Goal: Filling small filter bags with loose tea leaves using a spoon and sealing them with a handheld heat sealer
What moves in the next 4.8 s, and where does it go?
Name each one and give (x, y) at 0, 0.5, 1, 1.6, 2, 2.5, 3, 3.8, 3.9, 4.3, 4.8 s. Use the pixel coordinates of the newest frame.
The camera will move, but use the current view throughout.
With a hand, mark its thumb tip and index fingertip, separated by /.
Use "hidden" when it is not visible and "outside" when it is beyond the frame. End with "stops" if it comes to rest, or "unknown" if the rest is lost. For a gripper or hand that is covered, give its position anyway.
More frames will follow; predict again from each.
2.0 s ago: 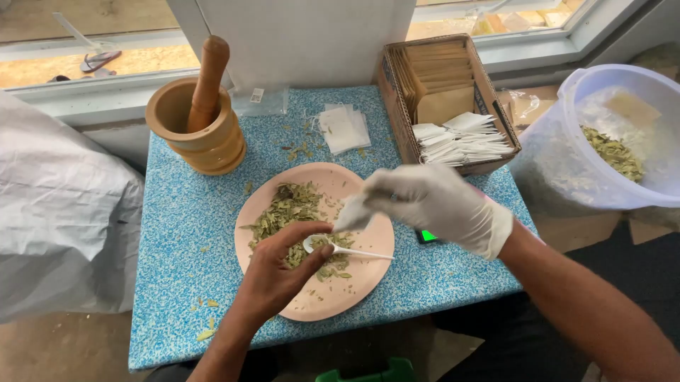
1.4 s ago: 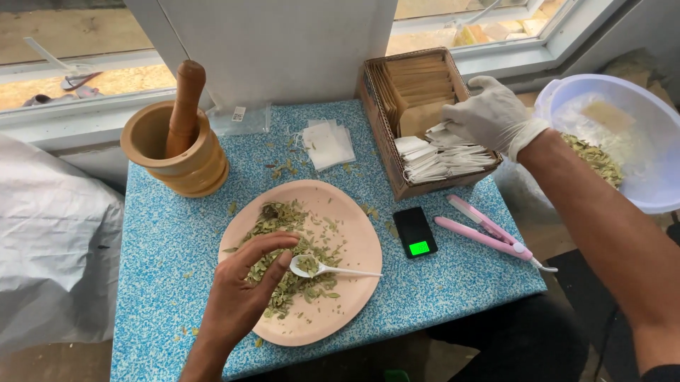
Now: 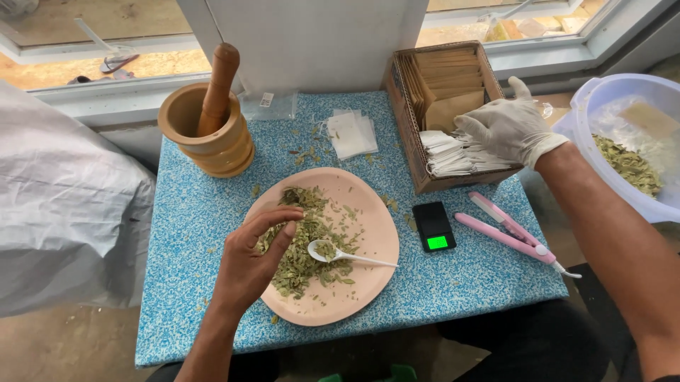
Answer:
white filter tea bag: hidden hidden (350, 133) (333, 174) (341, 212) (319, 224) (313, 214) (319, 211) (315, 213) (327, 228) (326, 243)
left hand: (295, 230)/(302, 215) (276, 220)/(287, 208) (258, 224)/(267, 214) (255, 226)/(262, 217) (284, 232)/(287, 212) (305, 234)/(307, 231) (302, 220)/(315, 219) (317, 227)/(330, 231) (321, 228)/(332, 231) (333, 249)/(315, 202) (316, 235)/(323, 225)
right hand: (459, 118)/(474, 139) (378, 135)/(376, 125) (358, 153)/(359, 145) (354, 174)/(339, 171) (353, 202)/(336, 172) (332, 207)/(330, 167) (334, 229)/(328, 215) (331, 228)/(328, 218) (342, 215)/(333, 209) (358, 224)/(344, 195) (358, 229)/(338, 229)

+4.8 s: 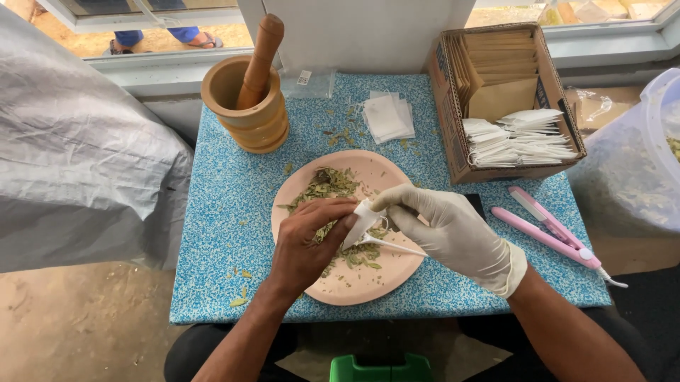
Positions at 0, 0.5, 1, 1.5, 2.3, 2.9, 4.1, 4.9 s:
white filter tea bag: (361, 223) (370, 226) (369, 234) (371, 220) (361, 223) (350, 223) (345, 226) (361, 230)
white plastic spoon: (380, 242) (380, 242) (380, 242) (380, 242) (380, 242) (380, 242) (413, 212) (398, 216)
left hand: (352, 214)/(360, 205) (355, 218)/(363, 209) (366, 229)/(371, 222) (370, 231)/(379, 227) (365, 236)/(352, 228) (354, 227)/(341, 221) (351, 238)/(357, 198) (367, 244)/(367, 195)
right hand: (395, 212)/(375, 210) (379, 226)/(371, 213) (381, 226)/(371, 224) (380, 228)/(379, 216) (384, 226)/(375, 219) (394, 211)/(381, 195) (444, 216)/(436, 204) (431, 203)/(421, 210)

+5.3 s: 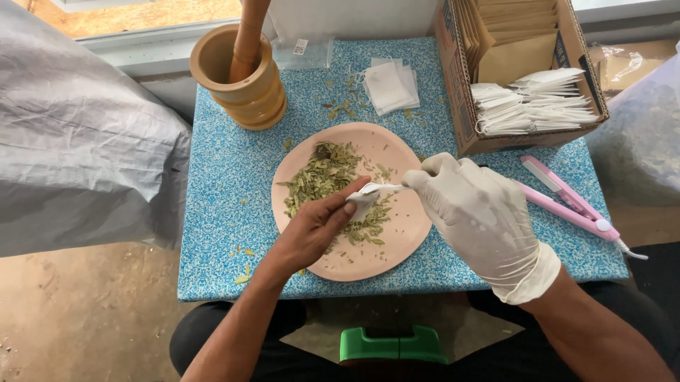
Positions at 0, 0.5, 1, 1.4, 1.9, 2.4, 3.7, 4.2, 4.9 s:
white filter tea bag: (361, 203) (352, 194) (319, 190) (312, 195) (305, 194) (330, 203) (354, 217) (348, 217) (338, 218)
white plastic spoon: (389, 188) (395, 168) (410, 168) (369, 205) (385, 185) (394, 194) (388, 214) (373, 214) (368, 212)
left hand: (355, 207)/(368, 179) (339, 197)/(356, 177) (318, 189)/(301, 150) (310, 183)/(307, 177) (308, 181)/(298, 160) (333, 192)/(334, 182) (361, 234)/(364, 192) (354, 217)/(357, 203) (367, 222)/(356, 210)
right hand: (426, 179)/(416, 182) (438, 167)/(428, 163) (436, 155)/(434, 176) (382, 203)/(382, 203) (410, 182)/(401, 179) (422, 195)/(407, 185) (418, 200)/(409, 207) (402, 208)/(388, 201) (415, 202)/(394, 195)

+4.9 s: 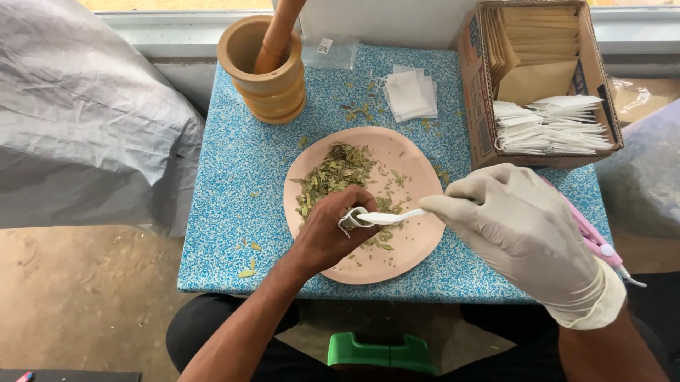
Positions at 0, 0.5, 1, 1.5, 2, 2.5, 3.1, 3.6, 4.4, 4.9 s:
white filter tea bag: (354, 221) (286, 179) (293, 187) (310, 194) (322, 198) (360, 214) (328, 192) (320, 188) (341, 195) (352, 199)
white plastic spoon: (395, 218) (405, 235) (378, 222) (385, 204) (407, 188) (401, 215) (430, 209) (393, 217) (415, 192) (385, 194)
left hand: (382, 227)/(374, 214) (323, 173)/(312, 168) (332, 179)/(316, 171) (341, 191)/(332, 181) (347, 199)/(338, 187) (367, 222)/(372, 201) (350, 189)/(341, 179) (342, 183)/(331, 174) (353, 197)/(352, 181) (357, 204)/(360, 176)
right hand: (443, 212)/(424, 202) (429, 226)/(425, 224) (396, 219)/(395, 221) (407, 202)/(399, 199) (434, 191)/(426, 182) (436, 214)/(421, 204) (461, 209)/(448, 200) (411, 211)/(411, 211) (448, 191)/(430, 184) (420, 191)/(405, 183)

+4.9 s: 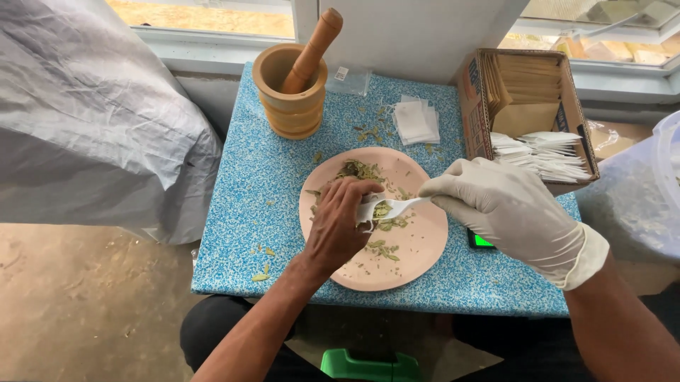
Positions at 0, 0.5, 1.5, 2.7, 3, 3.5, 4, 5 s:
white filter tea bag: (368, 210) (379, 210) (331, 170) (350, 190) (358, 204) (367, 211) (331, 182) (317, 176)
white plastic spoon: (404, 205) (403, 191) (398, 264) (405, 230) (435, 208) (413, 196) (398, 240) (360, 242)
left hand: (370, 215)/(377, 189) (391, 229)/(390, 177) (349, 180)/(326, 130) (362, 205)/(354, 164) (368, 221)/(372, 177) (380, 229)/(377, 194) (350, 196)/(335, 165) (337, 188)/(320, 155)
right hand: (435, 203)/(421, 196) (440, 172)/(432, 190) (425, 256)/(413, 252) (427, 228)/(415, 220) (462, 211)/(449, 200) (454, 184)/(437, 189) (431, 242)/(416, 232) (384, 249)/(376, 236)

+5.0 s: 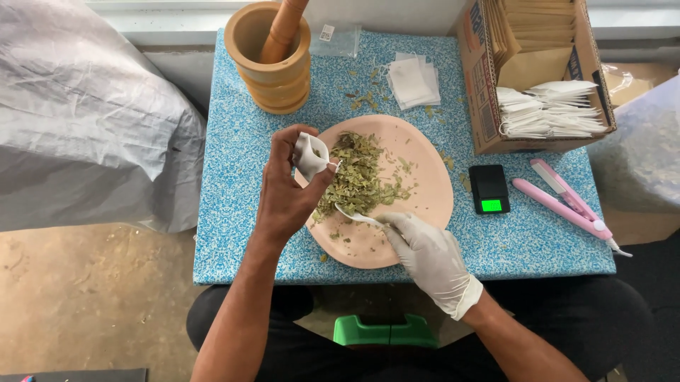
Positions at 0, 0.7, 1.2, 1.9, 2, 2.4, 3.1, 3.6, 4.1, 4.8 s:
white filter tea bag: (310, 156) (344, 177) (360, 189) (324, 162) (328, 162) (365, 173) (403, 168) (413, 185) (488, 171) (490, 179)
white plastic spoon: (362, 219) (419, 197) (411, 179) (391, 220) (385, 222) stops
left hand: (333, 168)/(311, 133) (360, 194)/(354, 155) (372, 208)/(368, 170) (355, 169)/(327, 146) (360, 171)/(328, 148) (387, 186)/(358, 154) (392, 177)/(404, 163) (403, 194)/(413, 178) (342, 162)/(330, 121) (324, 162)/(323, 135)
right hand: (388, 225)/(378, 212) (450, 201)/(436, 195) (447, 179)/(430, 170) (414, 223)/(406, 212) (407, 227)/(401, 220) (386, 207)/(395, 176) (421, 181)/(420, 162) (423, 195)/(423, 187) (504, 177)/(508, 175) (552, 144)/(527, 137)

